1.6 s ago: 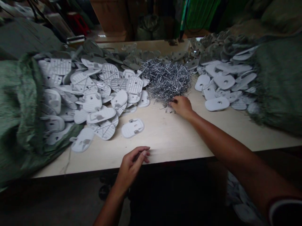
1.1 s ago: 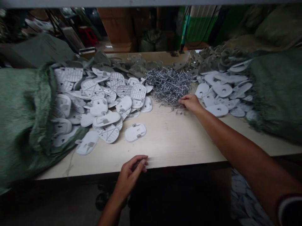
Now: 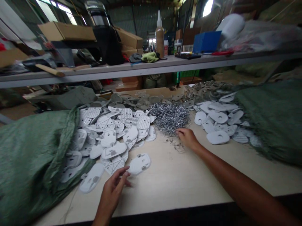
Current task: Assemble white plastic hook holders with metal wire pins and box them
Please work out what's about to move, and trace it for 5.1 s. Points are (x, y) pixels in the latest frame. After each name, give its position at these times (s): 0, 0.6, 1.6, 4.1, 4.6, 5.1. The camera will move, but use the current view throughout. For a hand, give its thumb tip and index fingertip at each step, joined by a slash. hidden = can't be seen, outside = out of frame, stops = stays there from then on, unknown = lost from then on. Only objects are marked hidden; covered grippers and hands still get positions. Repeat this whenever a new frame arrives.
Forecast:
white ribbed plastic plate: (114, 150) (114, 150) (113, 172) hidden hidden (168, 206)
left hand: (128, 171)/(128, 167) (104, 166)/(100, 161) (100, 175)/(96, 165) (117, 185)/(116, 182) (128, 189)/(128, 182) (146, 224)/(163, 190)
right hand: (178, 132)/(175, 131) (183, 142)/(181, 139) (147, 184)/(139, 174) unknown

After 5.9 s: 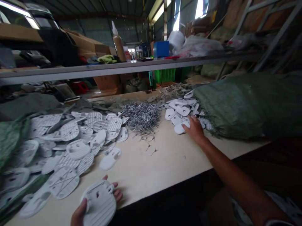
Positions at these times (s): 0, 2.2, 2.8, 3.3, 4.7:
white ribbed plastic plate: (99, 203) (114, 192) (125, 192) (124, 193) (121, 198)
white smooth plastic cover: (182, 127) (175, 148) (168, 156) (142, 182) (131, 191)
left hand: (95, 199)/(103, 180) (106, 186)/(113, 170) (118, 183)/(128, 168) (120, 186)/(125, 169) (118, 188)/(125, 178)
right hand: (182, 125)/(186, 117) (175, 157)/(174, 143) (162, 161)/(164, 145) (137, 191)/(136, 173) (129, 221)/(127, 176)

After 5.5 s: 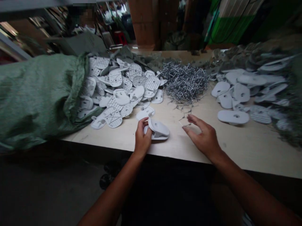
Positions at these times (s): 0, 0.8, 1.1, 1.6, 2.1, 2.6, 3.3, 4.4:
white ribbed plastic plate: (158, 134) (173, 134) (173, 134) (173, 134) (173, 134) (173, 134) (173, 134) (178, 134)
white smooth plastic cover: (159, 127) (173, 127) (173, 127) (173, 127) (173, 127) (173, 127) (173, 127) (178, 127)
bent metal wire pin: (185, 124) (195, 134) (180, 154) (175, 146) (172, 146) (173, 145) (174, 145) (177, 139)
left hand: (151, 128)/(149, 118) (166, 135)/(165, 120) (176, 156)/(182, 154) (170, 146)/(169, 147) (170, 144)/(169, 145) (170, 144)/(169, 147) (172, 144)/(170, 140) (169, 136)/(173, 129)
right hand: (185, 127)/(187, 114) (193, 133)/(191, 137) (179, 149)/(179, 154) (182, 142)/(182, 141) (175, 143)/(174, 144) (175, 142)/(176, 144) (177, 140)/(179, 143) (186, 136)/(186, 128)

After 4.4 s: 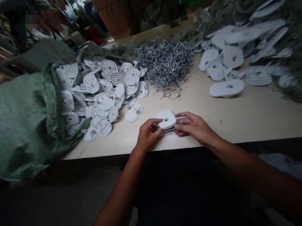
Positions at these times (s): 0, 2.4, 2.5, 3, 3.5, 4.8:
bent metal wire pin: hidden hidden hidden hidden (175, 92) (168, 98)
left hand: (161, 129)/(162, 121) (172, 116)/(170, 105) (170, 114)/(166, 107) (165, 115)/(164, 112) (162, 115)/(163, 113) (158, 116)/(161, 114)
right hand: (176, 126)/(176, 116) outside outside (246, 93)/(228, 94) (174, 91)/(176, 94) (169, 96)/(172, 97)

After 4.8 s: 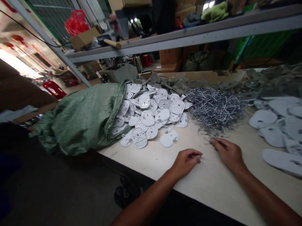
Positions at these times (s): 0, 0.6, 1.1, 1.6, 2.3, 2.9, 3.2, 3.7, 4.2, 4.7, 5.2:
white ribbed plastic plate with cross brace: (139, 137) (138, 137) (141, 133) (139, 143) (163, 158) (178, 161) (172, 160) (177, 159) (178, 158) (181, 164) (183, 165)
white smooth plastic cover: (283, 161) (283, 161) (283, 161) (283, 161) (248, 160) (222, 160) (217, 158) (211, 159) (201, 164) (196, 164) (194, 168)
left hand: (200, 157)/(202, 155) (139, 137)/(130, 130) (145, 129)/(137, 124) (130, 135)/(144, 131) (161, 149)/(168, 140) (174, 150)/(184, 142) (170, 150)/(177, 141) (178, 151)/(180, 141) (180, 150)/(181, 141) (177, 148)/(186, 144) (181, 153)/(188, 149)

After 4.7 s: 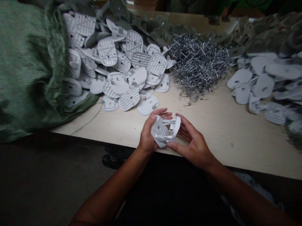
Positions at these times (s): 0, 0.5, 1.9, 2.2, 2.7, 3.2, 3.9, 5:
white ribbed plastic plate with cross brace: (160, 132) (162, 133) (162, 127) (159, 128) (161, 126) (163, 128) (167, 136) (163, 125)
white smooth plastic cover: (175, 128) (173, 132) (178, 127) (185, 127) (186, 128) (183, 129) (181, 137) (166, 117)
left hand: (155, 115)/(166, 110) (160, 120)/(168, 114) (166, 118)/(169, 109) (160, 117)/(165, 110) (158, 114)/(165, 105) (163, 119)/(170, 108) (163, 123)/(175, 114) (160, 120)/(159, 106)
right hand: (167, 146)/(176, 113) (166, 151)/(176, 116) (167, 144)/(179, 113) (171, 144)/(181, 113) (174, 148)/(185, 112) (172, 147)/(182, 113) (172, 154)/(181, 120) (193, 110)/(193, 100)

